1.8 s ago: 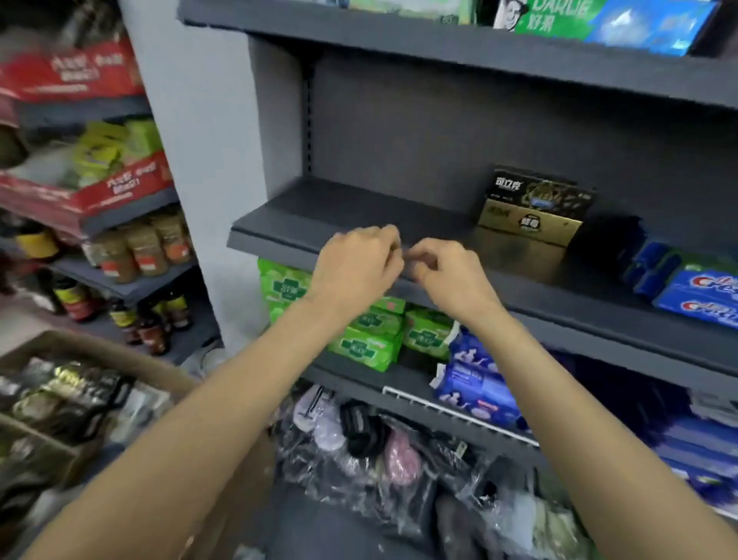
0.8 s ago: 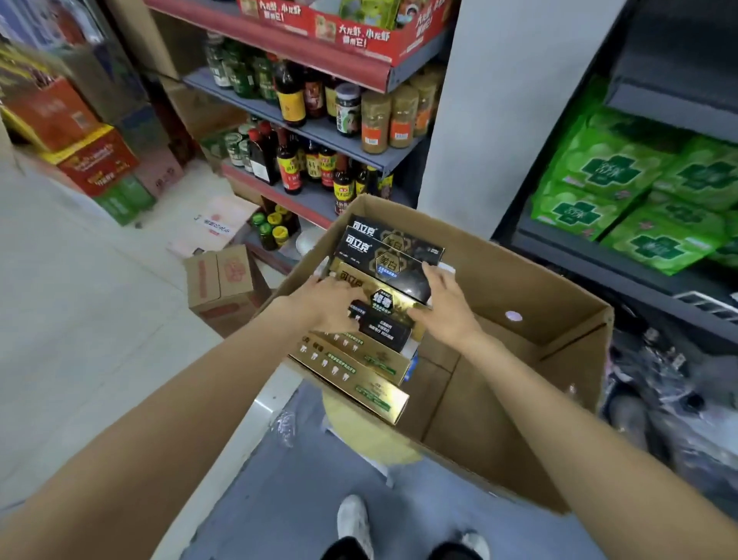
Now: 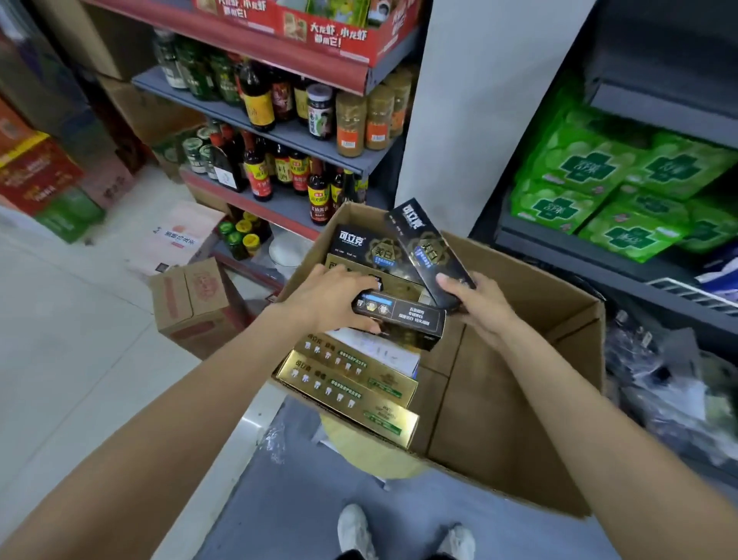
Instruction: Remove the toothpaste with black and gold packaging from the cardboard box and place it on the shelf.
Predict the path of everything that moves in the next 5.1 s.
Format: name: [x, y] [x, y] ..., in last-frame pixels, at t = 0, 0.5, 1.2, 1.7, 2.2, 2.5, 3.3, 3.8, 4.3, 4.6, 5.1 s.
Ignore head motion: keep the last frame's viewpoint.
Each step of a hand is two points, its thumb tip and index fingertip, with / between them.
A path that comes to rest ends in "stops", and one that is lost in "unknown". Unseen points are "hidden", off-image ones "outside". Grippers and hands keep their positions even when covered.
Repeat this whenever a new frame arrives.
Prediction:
black toothpaste box: [430, 253] [658, 189] outside outside outside outside outside outside outside stops
black toothpaste box: [394, 311] [556, 219] outside outside outside outside outside outside stops
left hand: [382, 323]/[380, 288] [552, 191]/[524, 228] outside outside outside outside outside outside outside outside [480, 292]/[465, 294]
right hand: [435, 279]/[440, 278] [655, 227]/[648, 232] outside outside outside outside outside outside outside outside [530, 323]/[508, 315]

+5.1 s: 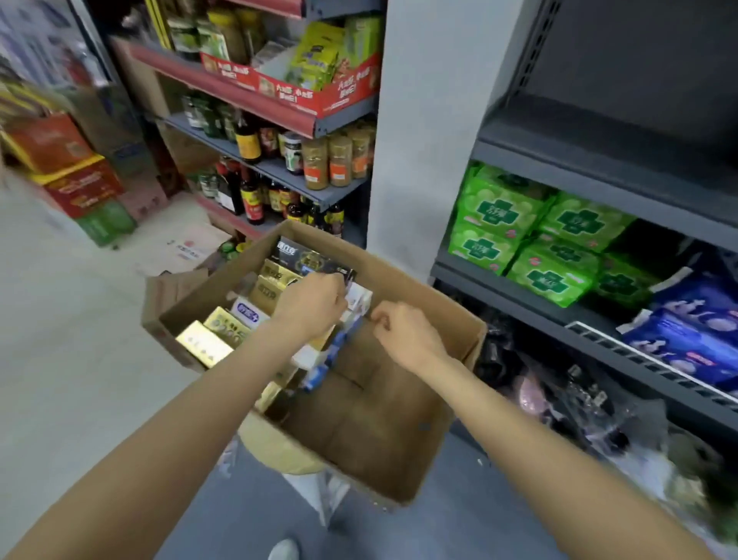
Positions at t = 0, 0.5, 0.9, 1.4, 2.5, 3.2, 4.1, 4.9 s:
black toothpaste box: [312, 261] [312, 261] [312, 261] [311, 274] [592, 222] outside outside outside
gold toothpaste box: [274, 292] [271, 306] [302, 283] [341, 252] [717, 238] outside outside outside
left hand: [341, 289]/[336, 292] [256, 306]/[269, 278] [276, 274]/[288, 245] [303, 293]/[312, 252] [672, 184]/[588, 213] outside outside outside
right hand: [382, 321]/[372, 316] [293, 327]/[326, 316] [329, 306]/[353, 300] [359, 280]/[385, 286] [665, 255]/[651, 259] outside outside outside

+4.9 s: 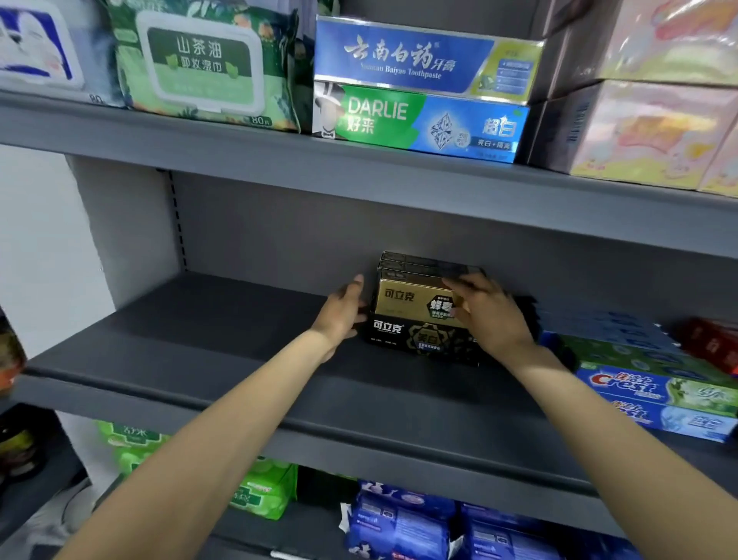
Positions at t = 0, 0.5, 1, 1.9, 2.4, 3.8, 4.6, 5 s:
gold toothpaste box: outside outside outside outside outside [378, 471] [425, 342] [419, 345]
white toothpaste box with purple logo: outside outside outside outside outside [277, 437] [393, 280] [392, 287]
left hand: [361, 276]/[364, 286] [359, 308]/[361, 290] [174, 492]/[186, 481] outside outside [244, 431]/[234, 448] [376, 281]/[371, 249] [386, 278]/[379, 253]
right hand: [453, 309]/[445, 274] [417, 316]/[419, 292] [215, 512]/[202, 497] outside outside [369, 511]/[402, 452] [450, 353]/[447, 309] [444, 351]/[436, 309]

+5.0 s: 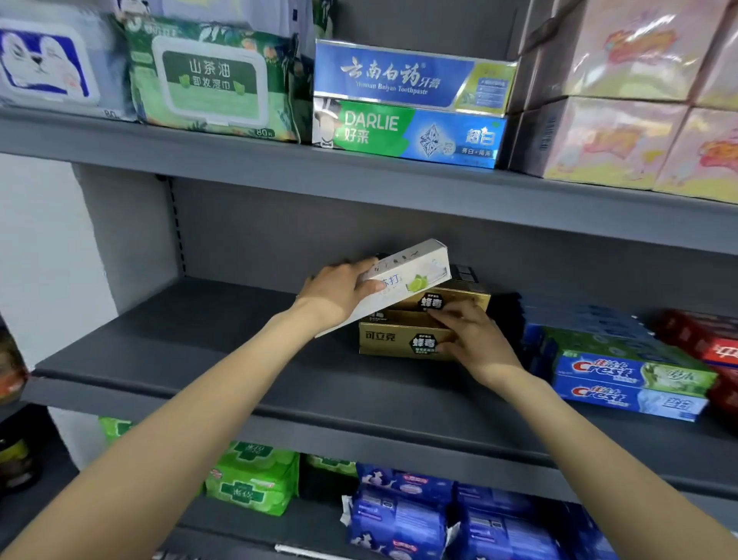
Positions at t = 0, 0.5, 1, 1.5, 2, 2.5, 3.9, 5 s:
white toothpaste box with purple logo: [386, 285] [363, 272] [294, 276] [315, 291] [308, 289] [297, 291] stops
left hand: [381, 276]/[374, 254] [351, 268]/[344, 248] [284, 276]/[296, 256] [300, 284]/[323, 266] [321, 292]/[332, 277] [174, 463]/[186, 458] outside outside
right hand: [437, 345]/[428, 306] [426, 324]/[425, 293] [362, 310]/[379, 262] [378, 303]/[378, 263] [364, 305]/[369, 264] [216, 494]/[209, 481] outside outside

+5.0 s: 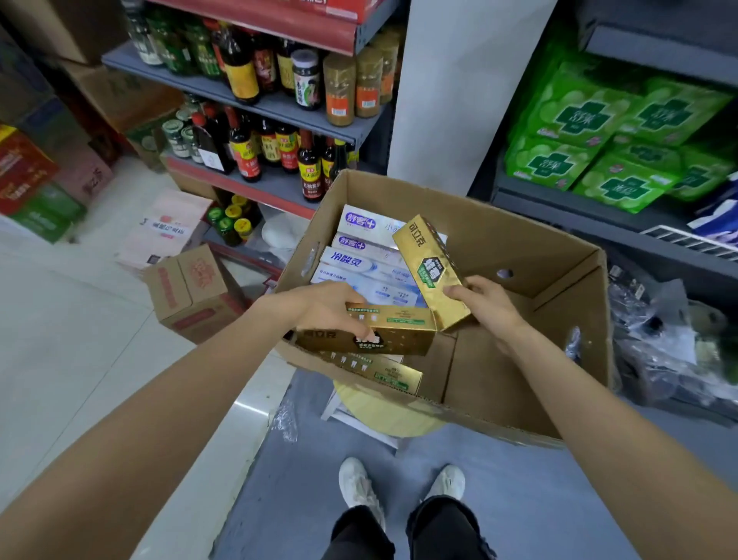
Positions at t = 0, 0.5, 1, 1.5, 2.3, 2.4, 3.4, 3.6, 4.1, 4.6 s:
gold toothpaste box: [431, 271] [583, 199] outside outside outside outside outside stops
gold toothpaste box: [367, 329] [500, 208] outside outside outside outside outside outside stops
left hand: [377, 335]/[366, 329] [507, 188]/[515, 214] outside outside outside outside outside outside outside [612, 269]/[588, 266]
right hand: [441, 289]/[444, 292] [566, 234]/[568, 210] outside outside outside outside outside outside outside [655, 285]/[630, 279]

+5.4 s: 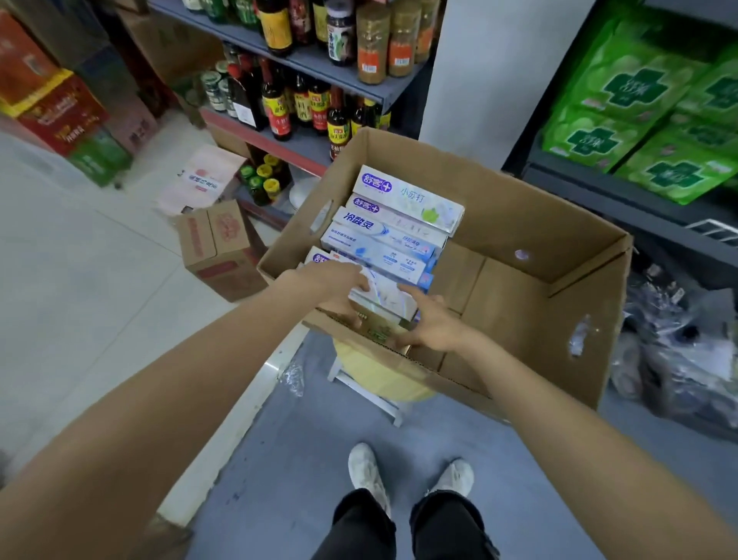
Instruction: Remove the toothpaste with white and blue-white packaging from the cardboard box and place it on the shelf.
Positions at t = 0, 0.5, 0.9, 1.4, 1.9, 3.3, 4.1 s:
gold toothpaste box: [371, 329] [397, 303] [446, 277] [531, 220] outside outside outside
white toothpaste box with purple logo: [408, 200] [408, 200] [408, 200] [415, 239] [671, 134] outside outside
left hand: [360, 324]/[369, 284] [379, 311]/[379, 281] [381, 305]/[374, 251] [427, 245]/[414, 241] outside outside outside
right hand: [385, 346]/[395, 287] [427, 290]/[433, 305] [452, 296]/[469, 305] [521, 248]/[532, 244] outside outside outside

